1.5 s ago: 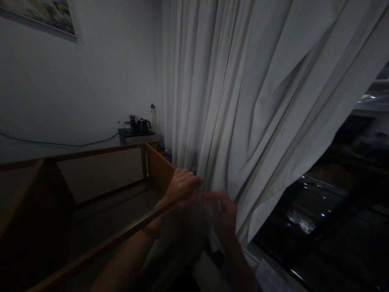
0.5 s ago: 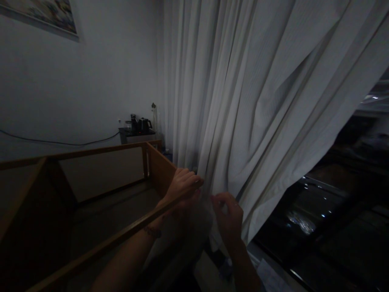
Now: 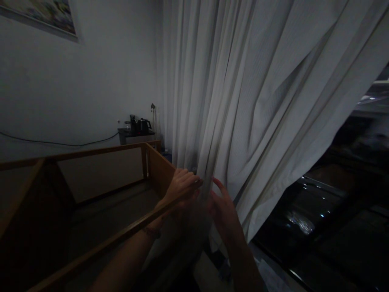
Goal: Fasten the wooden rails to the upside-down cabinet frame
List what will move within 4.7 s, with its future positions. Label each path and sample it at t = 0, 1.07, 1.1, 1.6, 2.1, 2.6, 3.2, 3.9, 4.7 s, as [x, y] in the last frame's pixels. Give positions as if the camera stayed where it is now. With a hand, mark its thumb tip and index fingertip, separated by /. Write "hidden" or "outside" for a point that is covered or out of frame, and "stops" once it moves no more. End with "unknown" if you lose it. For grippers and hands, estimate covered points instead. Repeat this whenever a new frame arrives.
left hand: [199, 190]/[199, 185] [198, 190]/[193, 190] stops
right hand: [211, 190]/[212, 180] [211, 189]/[206, 211] [212, 190]/[205, 208] [210, 197]/[207, 207] [212, 192]/[202, 206] [209, 196]/[207, 201] [210, 197]/[209, 199] [209, 202]/[205, 195] [214, 192]/[208, 193]

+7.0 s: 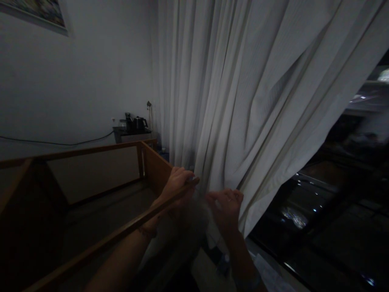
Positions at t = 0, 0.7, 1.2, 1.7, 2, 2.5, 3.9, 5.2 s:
left hand: [193, 187]/[194, 179] [193, 186]/[190, 184] stops
right hand: [207, 196]/[206, 198] [205, 190]/[198, 201] [208, 192]/[204, 200] [208, 191]/[203, 196] [205, 197]/[201, 193] [202, 204]/[195, 192] [207, 198]/[204, 193] [204, 198]/[197, 194]

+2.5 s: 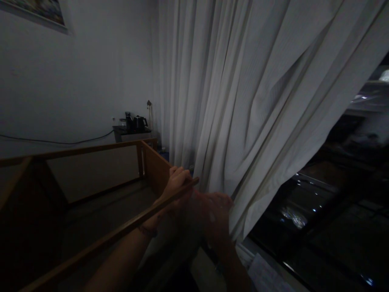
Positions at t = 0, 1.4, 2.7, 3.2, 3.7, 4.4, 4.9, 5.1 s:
right hand: [202, 204]/[195, 192] [206, 198]/[204, 192] [204, 198]/[197, 194] [210, 198]/[205, 194] [208, 200]/[205, 193] [207, 198]/[205, 196] [206, 202]/[199, 200] [205, 200]/[201, 195]

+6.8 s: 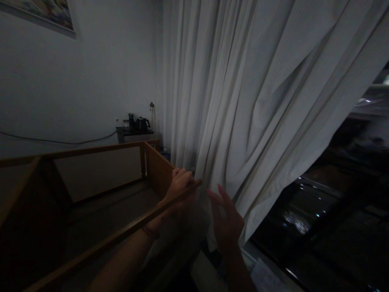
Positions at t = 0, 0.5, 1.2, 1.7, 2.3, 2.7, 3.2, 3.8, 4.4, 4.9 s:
small metal hex key: [205, 192] [201, 199] [205, 192] [206, 193] [205, 193] [206, 196] [200, 195] [203, 196] [206, 193] [205, 193]
right hand: [213, 199]/[212, 189] [206, 203]/[202, 201] [213, 201]/[207, 195] [212, 201]/[209, 196] [212, 196]/[215, 186] [210, 200]/[208, 198] [211, 202]/[204, 199] [211, 202]/[205, 198] [212, 201]/[208, 196] [212, 195]/[213, 189]

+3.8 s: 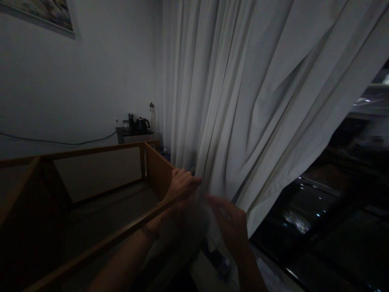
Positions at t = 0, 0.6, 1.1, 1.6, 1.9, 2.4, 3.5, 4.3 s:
left hand: [196, 187]/[199, 184] [197, 188]/[199, 184] [197, 189]/[199, 184] [196, 187]/[199, 183] [196, 189]/[200, 184] [198, 189]/[203, 185] [197, 190]/[202, 185] [194, 190]/[192, 179]
right hand: [211, 202]/[205, 198] [212, 201]/[208, 196] [212, 195]/[212, 189] [210, 204]/[205, 199] [210, 204]/[203, 202] [210, 209]/[201, 201] [208, 195]/[202, 191] [208, 198]/[202, 185]

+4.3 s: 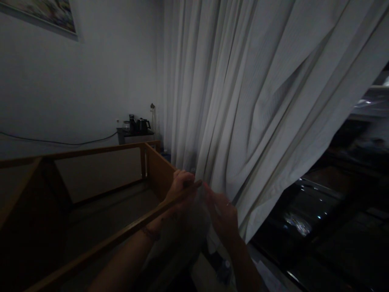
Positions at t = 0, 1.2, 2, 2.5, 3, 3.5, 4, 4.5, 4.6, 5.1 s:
left hand: [194, 191]/[192, 180] [196, 190]/[197, 184] [196, 189]/[196, 184] [195, 191]/[194, 183] [195, 193]/[192, 182] [195, 192]/[192, 183] [196, 191]/[196, 184] [197, 191]/[199, 184] [198, 190]/[200, 185] [198, 190]/[203, 185]
right hand: [208, 199]/[203, 186] [204, 202]/[199, 198] [210, 196]/[205, 194] [207, 195]/[206, 186] [205, 205]/[200, 200] [201, 207]/[200, 203] [212, 190]/[204, 193] [210, 193]/[203, 192] [209, 194]/[202, 196] [207, 198]/[203, 191]

